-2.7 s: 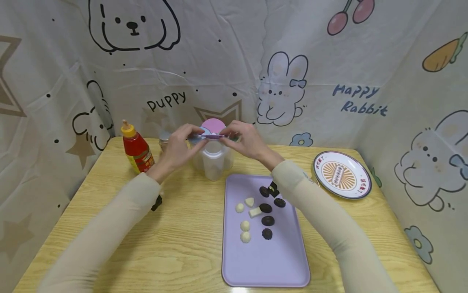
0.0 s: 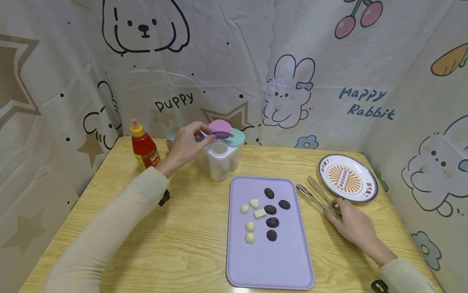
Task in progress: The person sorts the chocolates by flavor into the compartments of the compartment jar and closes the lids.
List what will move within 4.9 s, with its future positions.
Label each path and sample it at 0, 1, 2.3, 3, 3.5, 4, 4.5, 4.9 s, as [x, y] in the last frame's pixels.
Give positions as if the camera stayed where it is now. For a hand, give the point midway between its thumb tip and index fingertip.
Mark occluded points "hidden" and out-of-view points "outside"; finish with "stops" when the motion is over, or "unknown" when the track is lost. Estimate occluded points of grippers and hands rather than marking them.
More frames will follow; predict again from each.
metal tongs: [327, 207] [321, 195] [309, 209] [297, 184] [271, 156] [247, 146] [247, 145] [264, 154]
oval dark chocolate: [284, 204] [284, 204] [285, 204] [271, 179] [245, 151] [222, 145] [222, 170] [222, 170]
right hand: [324, 205] [325, 200] [316, 212] [304, 188] [278, 159] [255, 150] [257, 150] [272, 156]

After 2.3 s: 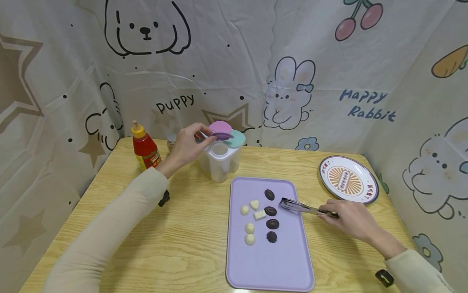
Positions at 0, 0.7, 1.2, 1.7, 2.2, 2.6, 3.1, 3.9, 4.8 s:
metal tongs: [309, 210] [297, 185] [270, 157] [246, 147] [248, 147] [264, 155] [289, 171] [294, 198] [291, 199]
oval dark chocolate: [285, 205] [271, 180] [245, 153] [222, 146] [223, 171] stops
right hand: [316, 213] [304, 190] [278, 161] [256, 151] [257, 151] [272, 157] [297, 175] [302, 201] [300, 203]

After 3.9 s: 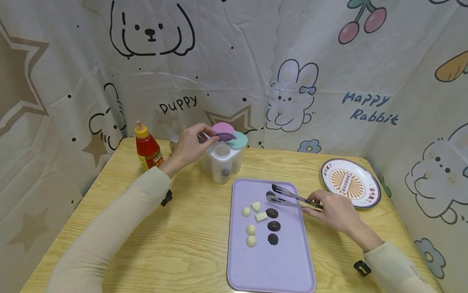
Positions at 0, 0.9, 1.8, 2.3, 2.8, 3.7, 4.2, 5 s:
metal tongs: [296, 200] [293, 201] [272, 163] [252, 149] [250, 150] [298, 180] [302, 205] [297, 214]
oval dark chocolate: [271, 196] [271, 195] [246, 157] [227, 147] hidden hidden hidden hidden
right hand: [304, 203] [302, 205] [283, 168] [262, 155] [261, 154] [307, 185] [310, 209] [306, 217]

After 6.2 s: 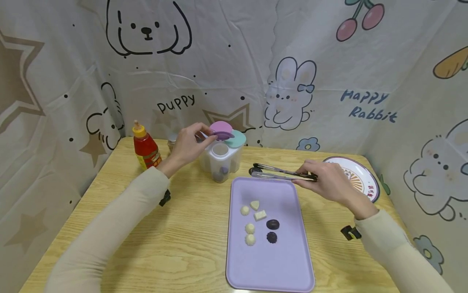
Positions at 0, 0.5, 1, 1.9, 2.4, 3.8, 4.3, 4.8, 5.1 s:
metal tongs: [284, 174] [260, 149] [248, 146] [280, 161] [308, 189] [300, 225] [302, 220] [300, 194] [286, 174]
oval dark chocolate: [255, 172] [232, 148] [221, 146] hidden hidden hidden hidden hidden hidden
oval dark chocolate: [273, 225] [273, 225] [273, 225] [273, 225] [273, 225] [272, 224] [274, 217] [270, 191] [256, 171]
right hand: [294, 179] [271, 155] [259, 150] [288, 166] [316, 195] [308, 229] [310, 224] [308, 200] [295, 180]

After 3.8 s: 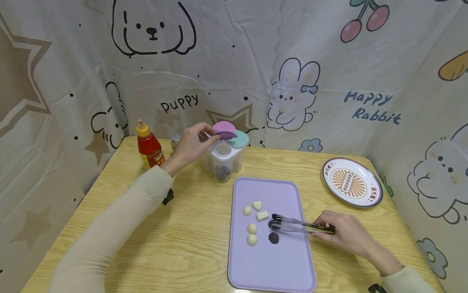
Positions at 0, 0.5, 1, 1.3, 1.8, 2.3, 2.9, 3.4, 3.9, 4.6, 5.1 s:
metal tongs: [303, 226] [304, 221] [302, 195] [289, 174] [262, 152] [251, 146] [257, 150] [291, 174] [308, 216] [303, 239] [302, 240]
oval dark chocolate: [274, 225] [276, 218] [273, 191] [259, 172] [235, 151] [224, 146] hidden hidden hidden hidden hidden
right hand: [310, 230] [313, 225] [311, 201] [298, 180] [273, 158] [261, 151] [267, 154] [299, 179] [315, 219] [310, 241] [309, 243]

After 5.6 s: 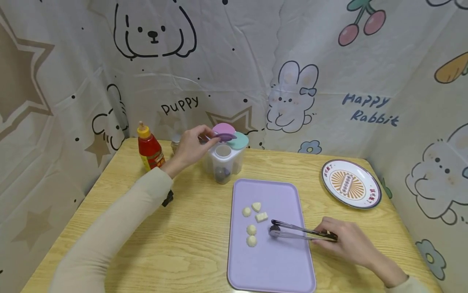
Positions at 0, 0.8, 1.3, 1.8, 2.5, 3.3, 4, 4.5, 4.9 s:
metal tongs: [303, 233] [286, 186] [264, 161] [250, 149] [264, 154] [315, 186] [324, 202] [325, 203] [329, 212]
round fluted dark chocolate: [274, 231] [258, 184] [237, 159] [225, 148] hidden hidden hidden hidden hidden
right hand: [311, 237] [294, 191] [273, 166] [260, 154] [273, 159] [319, 193] [328, 207] [325, 209] [318, 190]

